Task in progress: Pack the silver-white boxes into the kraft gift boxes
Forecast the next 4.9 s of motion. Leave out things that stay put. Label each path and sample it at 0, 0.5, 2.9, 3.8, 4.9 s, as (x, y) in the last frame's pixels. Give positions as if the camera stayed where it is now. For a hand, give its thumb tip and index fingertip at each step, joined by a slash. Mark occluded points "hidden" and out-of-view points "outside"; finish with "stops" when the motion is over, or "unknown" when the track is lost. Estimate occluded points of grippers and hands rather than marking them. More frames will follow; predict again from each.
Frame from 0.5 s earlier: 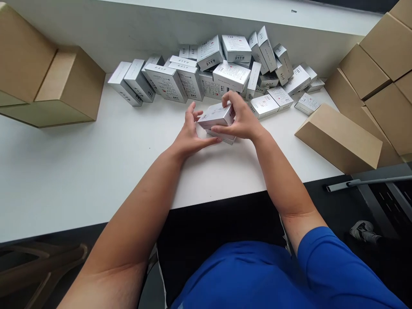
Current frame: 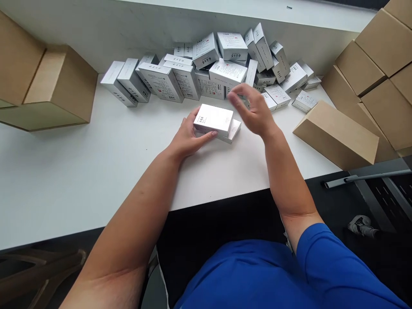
silver-white box: (232, 132) (232, 132) (221, 133) (178, 177) (212, 170)
silver-white box: (216, 117) (219, 118) (218, 113) (179, 139) (210, 128)
kraft gift box with hinged lid: (336, 136) hidden (136, 165) (155, 168) (187, 162)

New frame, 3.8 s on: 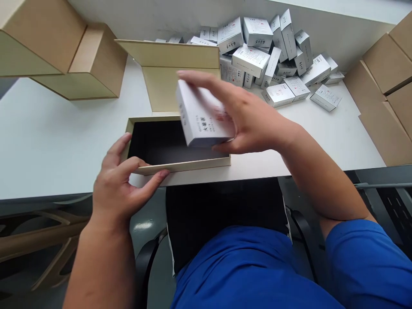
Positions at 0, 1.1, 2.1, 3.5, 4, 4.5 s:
silver-white box: (205, 141) (229, 146) hidden hidden hidden hidden
silver-white box: (203, 112) (227, 109) (234, 152) (234, 143) stops
silver-white box: (279, 94) (279, 94) (279, 94) (255, 107) stops
silver-white box: (297, 87) (297, 87) (297, 87) (282, 110) (293, 92) (271, 98)
kraft gift box with hinged lid: (177, 140) (206, 138) (202, 138) (205, 138) stops
left hand: (164, 171)/(148, 174) (182, 166)/(180, 173) (186, 170)/(178, 170) stops
right hand: (211, 149)/(182, 85) (242, 138)/(219, 84) (197, 148)/(210, 146) (270, 119)/(286, 103) (280, 115)/(292, 75) (282, 77)/(280, 75)

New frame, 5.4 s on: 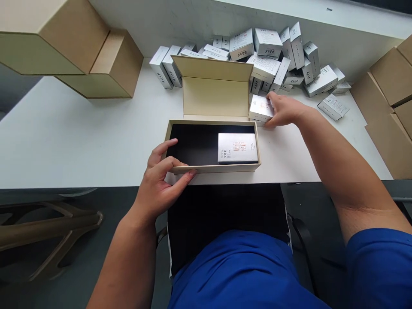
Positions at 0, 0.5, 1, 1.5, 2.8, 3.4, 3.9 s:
silver-white box: (259, 121) (209, 134) (179, 161) hidden hidden hidden hidden
silver-white box: (261, 107) (213, 106) (179, 143) (206, 146) (202, 158) (192, 145) (180, 129)
kraft gift box with hinged lid: (212, 142) (212, 149) (209, 141) (214, 140) (207, 143) (195, 172) (216, 130)
left hand: (191, 170)/(185, 173) (193, 171)/(184, 167) (176, 178)/(141, 145) (209, 153)/(210, 139) (207, 149)/(202, 154) (193, 173)/(190, 182) (150, 134)/(128, 108)
right hand: (264, 129)/(264, 106) (227, 142)/(221, 103) (201, 161)/(186, 142) (233, 131)/(220, 109) (323, 106)/(340, 90) (230, 95)/(240, 92) (271, 40)/(272, 52)

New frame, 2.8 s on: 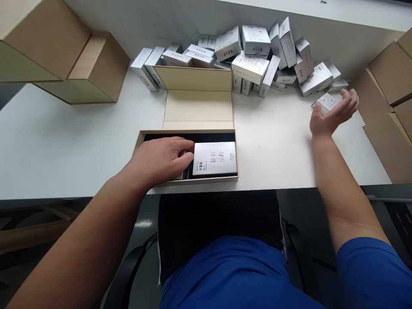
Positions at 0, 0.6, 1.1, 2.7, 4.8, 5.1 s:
silver-white box: (182, 167) (166, 156) (144, 142) hidden hidden hidden
kraft gift box with hinged lid: (190, 150) (180, 179) (199, 136) (89, 149) (27, 114) (27, 114)
left hand: (190, 157)/(186, 162) (174, 184)/(172, 192) (108, 149)/(75, 123) unknown
right hand: (317, 107)/(335, 90) (219, 98)/(231, 94) (246, 38)/(254, 51) (142, 190)/(137, 153) (111, 157)/(116, 145) (114, 158)/(118, 145)

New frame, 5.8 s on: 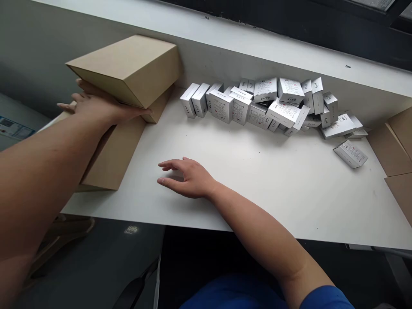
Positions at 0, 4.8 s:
kraft gift box with hinged lid: (113, 154) (91, 145)
kraft gift box: (129, 69) (160, 72)
left hand: (156, 113)/(85, 78) (162, 101)/(121, 61)

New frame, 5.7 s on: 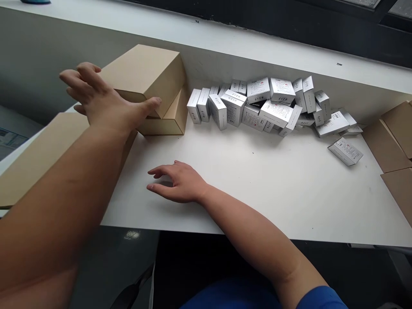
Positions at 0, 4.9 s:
kraft gift box: (142, 77) (133, 75)

